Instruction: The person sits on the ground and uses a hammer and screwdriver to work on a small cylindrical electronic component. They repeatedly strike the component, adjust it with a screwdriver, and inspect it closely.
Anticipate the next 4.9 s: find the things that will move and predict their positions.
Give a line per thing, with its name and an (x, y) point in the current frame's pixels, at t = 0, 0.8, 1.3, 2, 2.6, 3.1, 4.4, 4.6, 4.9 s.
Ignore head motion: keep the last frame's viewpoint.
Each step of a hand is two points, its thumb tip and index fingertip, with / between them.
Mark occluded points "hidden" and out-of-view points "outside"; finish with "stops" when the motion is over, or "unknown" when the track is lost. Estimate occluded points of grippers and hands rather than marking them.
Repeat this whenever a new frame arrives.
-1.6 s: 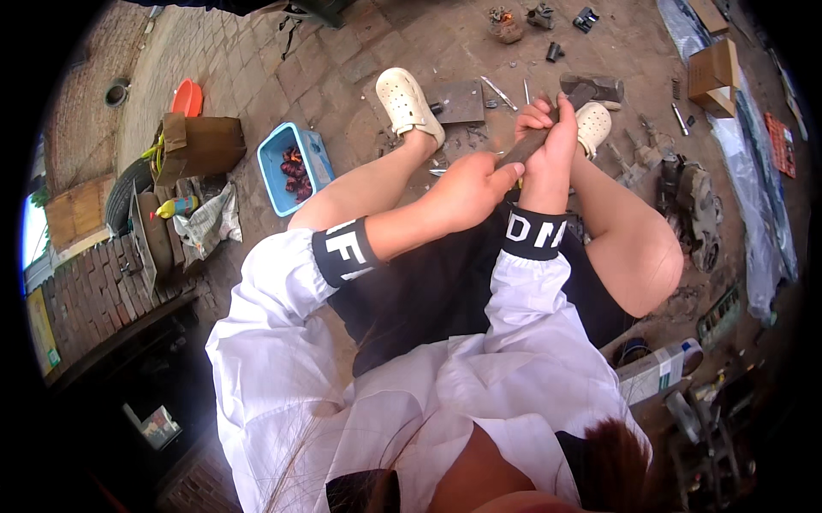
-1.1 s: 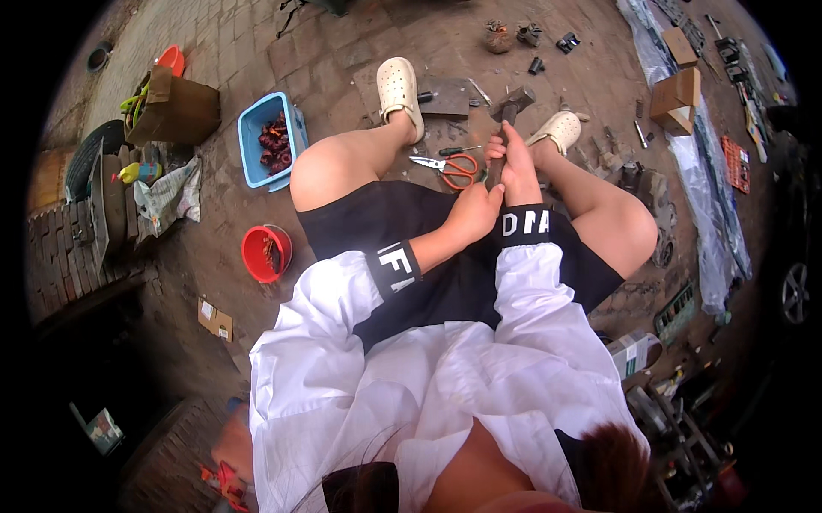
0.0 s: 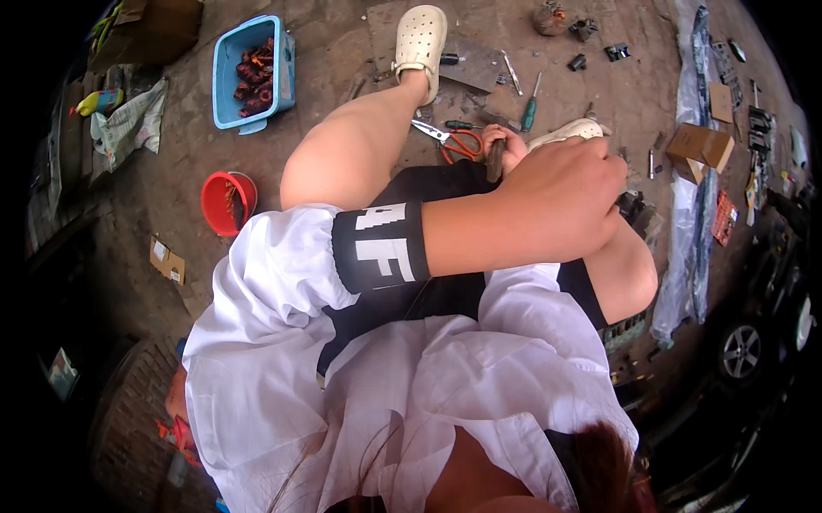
hammer with wooden handle: (495, 160) (480, 59) (506, 35) (507, 30) (482, 54) (461, 74) (525, 56) (467, 69) (493, 102)
left hand: (600, 206)/(593, 183) (572, 236)/(569, 212) (556, 233)/(545, 199) (530, 208)/(522, 176) (521, 224)/(521, 181) (527, 242)/(530, 195) (520, 233)/(523, 190) (507, 214)/(507, 176) (498, 182)/(499, 161)
right hand: (503, 121)/(504, 132) (481, 78)/(480, 90) (505, 53)/(495, 76) (506, 50)/(501, 73) (487, 71)/(491, 94) (463, 91)/(475, 103) (508, 63)/(504, 80) (467, 90)/(473, 109) (535, 98)/(526, 114)

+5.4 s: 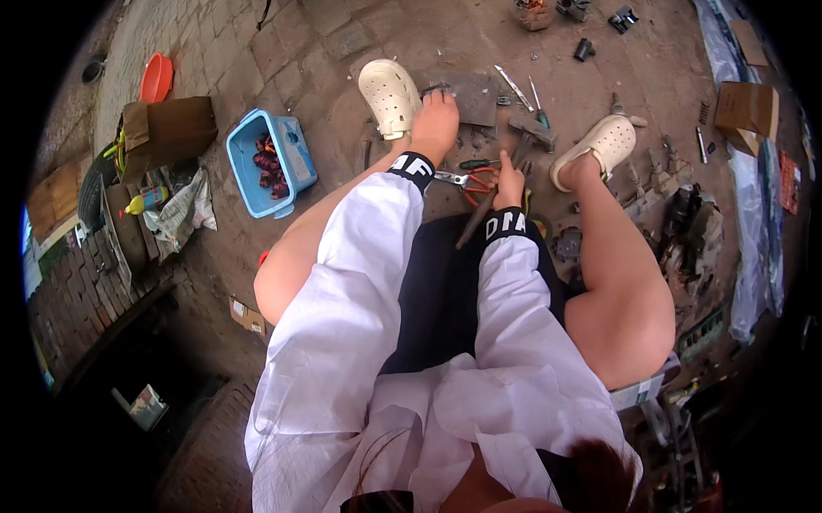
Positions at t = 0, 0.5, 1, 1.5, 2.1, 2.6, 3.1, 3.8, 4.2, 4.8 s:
hammer with wooden handle: (518, 156) (522, 155) (518, 151) (494, 126) (479, 97) stops
black cylindrical electronic component: (439, 88) (455, 86) (503, 108) (494, 91) (497, 89) (503, 94) (509, 95) (509, 102) (507, 105) (501, 108)
left hand: (458, 112)/(455, 99) (449, 97)/(454, 82) (496, 128)/(496, 106) (488, 109)/(489, 84) (488, 86)/(489, 84) (491, 95)/(496, 82) (490, 110)/(507, 91) (488, 118)/(508, 105) (486, 123)/(507, 109) (487, 118)/(501, 112)
right hand: (510, 148)/(507, 162) (496, 161)/(493, 173) (499, 158)/(496, 163) (483, 131)/(462, 143) (500, 112)/(496, 112) (514, 117)/(492, 114) (518, 120)/(503, 108) (525, 129)/(500, 113) (522, 134)/(503, 114) (517, 134)/(498, 121)

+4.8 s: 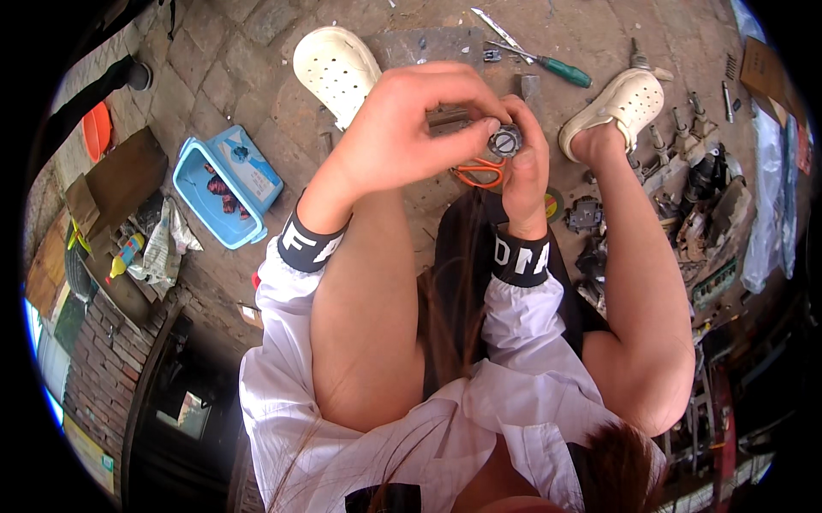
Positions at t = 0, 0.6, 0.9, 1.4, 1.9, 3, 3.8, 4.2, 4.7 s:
black cylindrical electronic component: (505, 140) (513, 130) (498, 119) (499, 110) (463, 95) (412, 75) (445, 71) (443, 75) (429, 61)
left hand: (477, 127)/(499, 115) (477, 119)/(487, 106) (465, 100)/(472, 94) (470, 88)/(471, 80) (472, 69)/(458, 63) (420, 53)/(425, 36) (438, 78)/(444, 65) (429, 62)/(433, 55) (416, 61)/(419, 47)
right hand: (527, 154)/(489, 107) (486, 141)/(506, 116) (479, 136)/(503, 113) (486, 127)/(505, 99) (487, 108)/(488, 84) (448, 74)/(431, 60) (464, 79)/(471, 52) (470, 78)/(477, 59) (453, 81)/(474, 38)

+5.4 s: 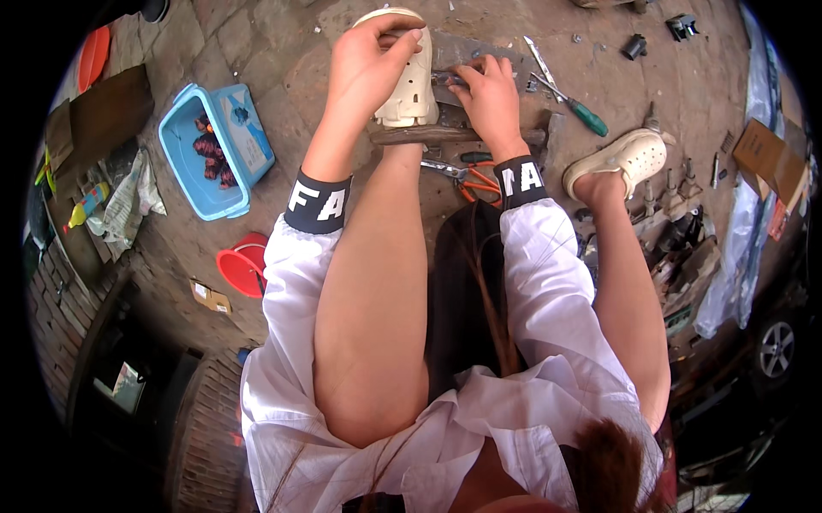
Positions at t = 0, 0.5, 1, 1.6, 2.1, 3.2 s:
large green-handled screwdriver: (575, 108) (575, 108) (568, 100) (585, 70) (437, 69) hidden
left hand: (416, 36)/(419, 23) (412, 32)/(417, 27) (403, 45)/(404, 39) (454, 96)/(446, 90) (433, 123)/(433, 119) (407, 95)/(407, 78)
right hand: (456, 86)/(456, 70) (448, 84)/(449, 69) (569, 105)/(582, 93) (601, 82)/(599, 77) (490, 70)/(497, 62) (326, 82)/(357, 37)

